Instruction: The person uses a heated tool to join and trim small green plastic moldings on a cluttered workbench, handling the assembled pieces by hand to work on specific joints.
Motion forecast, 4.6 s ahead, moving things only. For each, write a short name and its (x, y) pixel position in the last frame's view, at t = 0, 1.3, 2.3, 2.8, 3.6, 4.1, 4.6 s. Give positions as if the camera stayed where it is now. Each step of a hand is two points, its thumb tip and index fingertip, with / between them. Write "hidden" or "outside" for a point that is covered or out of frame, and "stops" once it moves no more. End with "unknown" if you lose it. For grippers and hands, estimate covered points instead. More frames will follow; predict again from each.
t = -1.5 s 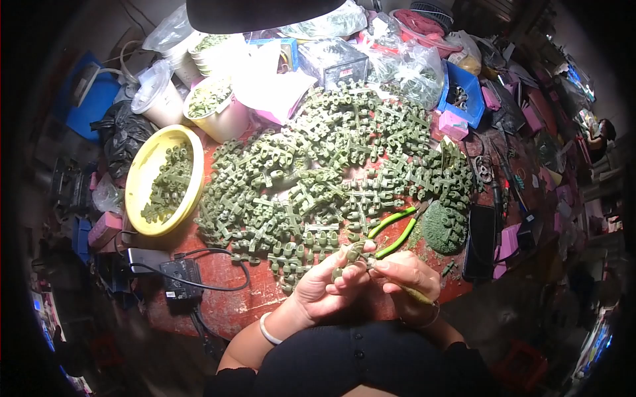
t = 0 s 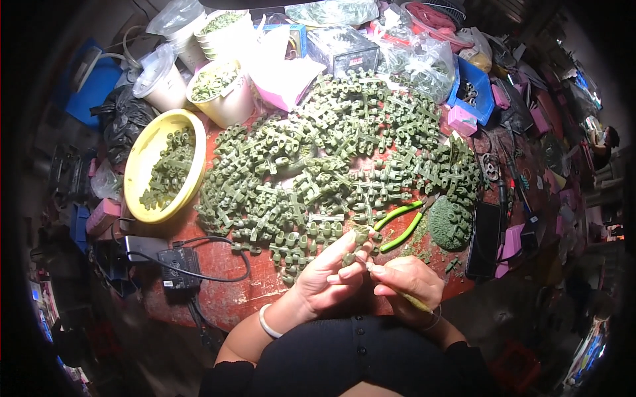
green plastic molding: (356, 249) (359, 251) (359, 250) (359, 250) (359, 250) (367, 262) (373, 248)
yellow-handled craft knife: (406, 295) (401, 299) (408, 295) (405, 298) (404, 290) (405, 264) (412, 265)
left hand: (348, 236)/(370, 233) (351, 240)/(369, 234) (348, 236)/(370, 235) (349, 236)/(365, 236) (349, 234)/(368, 242) (359, 248)/(373, 255) (367, 254)/(372, 237)
right hand: (371, 290)/(376, 268) (371, 305)/(369, 281) (375, 298)/(377, 274) (371, 302)/(374, 276) (375, 299)/(371, 277) (384, 257)/(382, 240) (386, 266)/(392, 250)

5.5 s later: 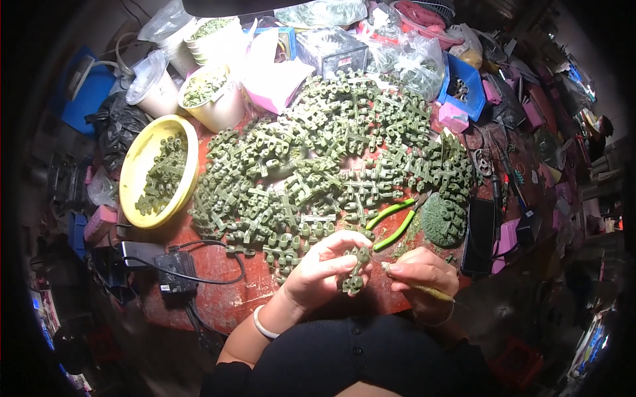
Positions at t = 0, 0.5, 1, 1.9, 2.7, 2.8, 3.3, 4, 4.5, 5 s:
green plastic molding: (356, 269) (359, 274) (360, 269) (355, 260) (364, 268) (366, 268) (363, 263) (364, 249) (360, 249) (355, 245)
yellow-handled craft knife: (421, 286) (422, 284) (423, 282) (421, 286) (424, 271) (427, 271) (410, 260) (417, 252) (420, 276) (462, 248)
left hand: (351, 260)/(365, 244) (356, 269)/(365, 248) (360, 272)/(369, 247) (363, 266)/(374, 254) (365, 267)/(371, 241) (364, 266)/(369, 242) (373, 272)/(369, 240) (367, 275)/(372, 233) (361, 274)/(366, 230) (348, 251)/(354, 221)
right hand: (388, 282)/(396, 263) (387, 285)/(394, 263) (393, 283)/(395, 262) (387, 288)/(393, 268) (392, 272)/(397, 254) (394, 274)/(400, 255) (388, 258)/(388, 240) (400, 252)/(401, 233) (393, 281)/(395, 264) (441, 231)/(436, 215)

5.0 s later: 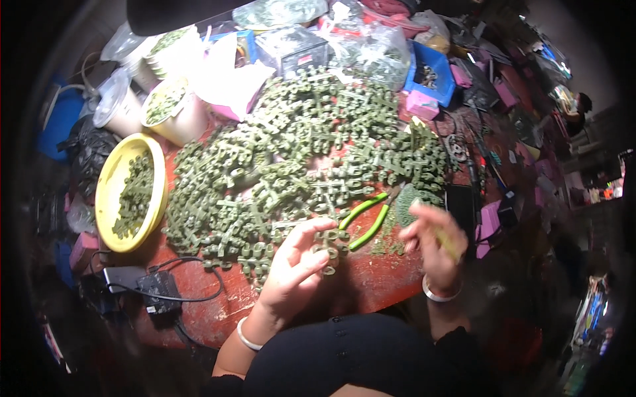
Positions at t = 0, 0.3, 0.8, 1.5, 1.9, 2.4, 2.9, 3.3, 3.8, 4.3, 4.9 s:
yellow-handled craft knife: (443, 239) (483, 186) (500, 196) (445, 251) (444, 252) (444, 251) (443, 254) (443, 253) (448, 251) (446, 254) (452, 253)
black soldering iron: (473, 170) (475, 170) (491, 172) (387, 257) (386, 258) (386, 258) (386, 260) (386, 259) (393, 256) (393, 260) (398, 256)
left hand: (324, 254)/(328, 222) (320, 255)/(322, 222) (303, 242)/(304, 219) (310, 254)/(311, 227) (312, 253)/(314, 227) (311, 252)/(314, 226) (309, 251)/(313, 227) (309, 252)/(314, 226) (311, 254)/(315, 229) (317, 257)/(315, 234) (316, 251)/(313, 227)
right hand: (420, 223)/(414, 208) (472, 177)/(483, 176) (487, 178)/(492, 171) (407, 268)/(424, 239) (406, 269)/(425, 239) (406, 267)/(423, 239) (405, 270)/(424, 242) (405, 268)/(424, 240) (409, 268)/(429, 240) (410, 270)/(427, 243) (414, 268)/(432, 241)

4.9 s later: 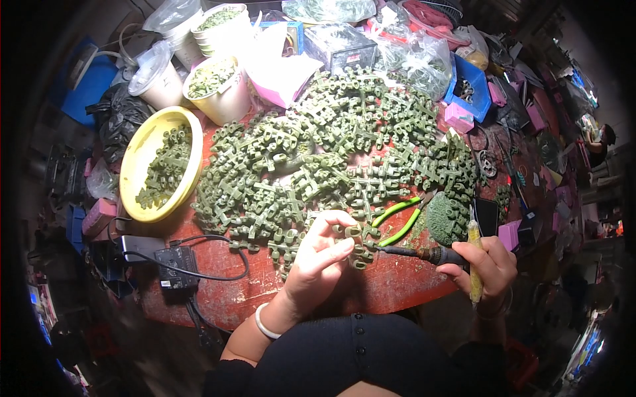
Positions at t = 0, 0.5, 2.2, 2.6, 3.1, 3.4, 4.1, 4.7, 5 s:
yellow-handled craft knife: (476, 260) (474, 255) (475, 257) (473, 258) (475, 263) (470, 264) (470, 262) (517, 209) (504, 203)
black soldering iron: (432, 254) (431, 246) (434, 249) (433, 251) (434, 255) (431, 257) (430, 256) (516, 180) (501, 185)
left hand: (350, 244)/(349, 220) (355, 247)/(355, 225) (364, 253)/(360, 230) (363, 252)/(359, 233) (346, 255)/(345, 243) (345, 256)/(346, 245) (348, 258)/(345, 251) (352, 245)/(345, 226) (362, 251)/(358, 215)
right hand: (438, 271)/(459, 246) (438, 263)/(459, 241) (438, 266)/(460, 243) (438, 266)/(458, 245) (439, 274)/(460, 249) (435, 275)/(457, 250) (434, 274)/(455, 249) (515, 197)/(523, 187) (502, 197)/(506, 188)

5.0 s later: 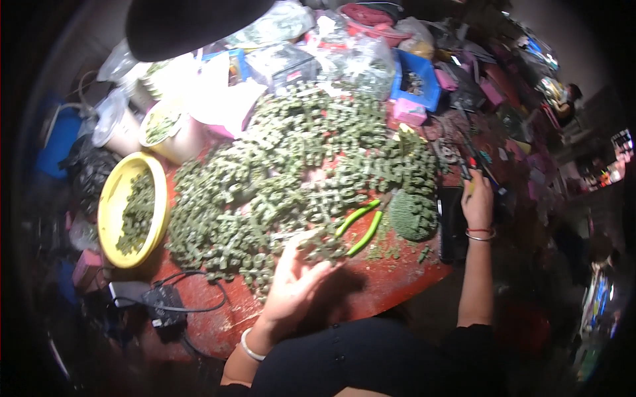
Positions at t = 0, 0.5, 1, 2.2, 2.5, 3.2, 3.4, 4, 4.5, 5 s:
green plastic molding: (323, 246) (328, 248) (319, 245) (329, 257) (324, 260) (327, 271) (328, 273) (325, 277) (329, 257) (330, 259)
yellow-handled craft knife: (471, 186) (434, 232) (398, 279) (380, 263) (401, 256) (388, 263) (389, 268) (379, 272) (397, 256) (386, 268)
left hand: (327, 263)/(318, 230) (336, 264)/(331, 242) (327, 261)/(320, 238) (337, 274)/(331, 241) (336, 274)/(331, 249) (336, 282)/(332, 252) (332, 282)/(328, 248) (322, 284)/(322, 252) (332, 262)/(331, 234) (322, 249)/(326, 239)
right hand: (468, 180)/(471, 170) (432, 232)/(416, 206) (372, 284)/(377, 264) (349, 272)/(350, 253) (380, 263)/(376, 241) (364, 274)/(365, 256) (363, 281)/(365, 261) (354, 276)/(354, 262) (378, 260)/(376, 243) (359, 265)/(357, 252)

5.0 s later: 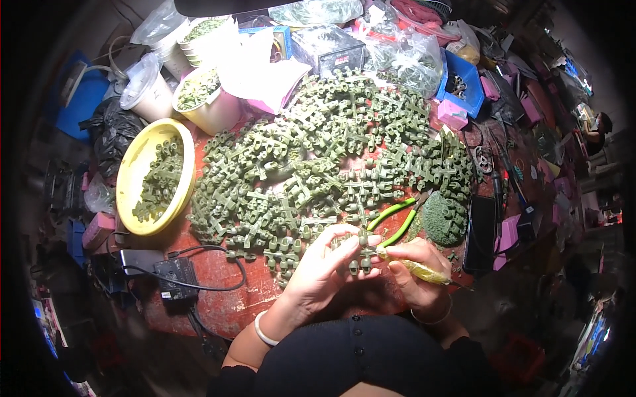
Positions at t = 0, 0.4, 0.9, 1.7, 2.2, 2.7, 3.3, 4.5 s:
yellow-handled craft knife: (417, 269) (405, 284) (375, 294) (415, 260) (412, 260) (427, 264) (441, 248) (425, 263)
left hand: (354, 240)/(358, 231) (352, 242)/(355, 232) (351, 243)/(352, 231) (345, 246)/(363, 221) (358, 259)/(364, 220) (337, 250)/(366, 225) (343, 249)/(369, 219) (345, 239)/(373, 239)
right hand: (390, 263)/(390, 249) (375, 275)/(375, 262) (374, 288)/(359, 275) (396, 250)/(395, 236) (392, 253)/(393, 240) (405, 270)/(402, 248) (439, 245)/(418, 242) (395, 268)/(394, 252)

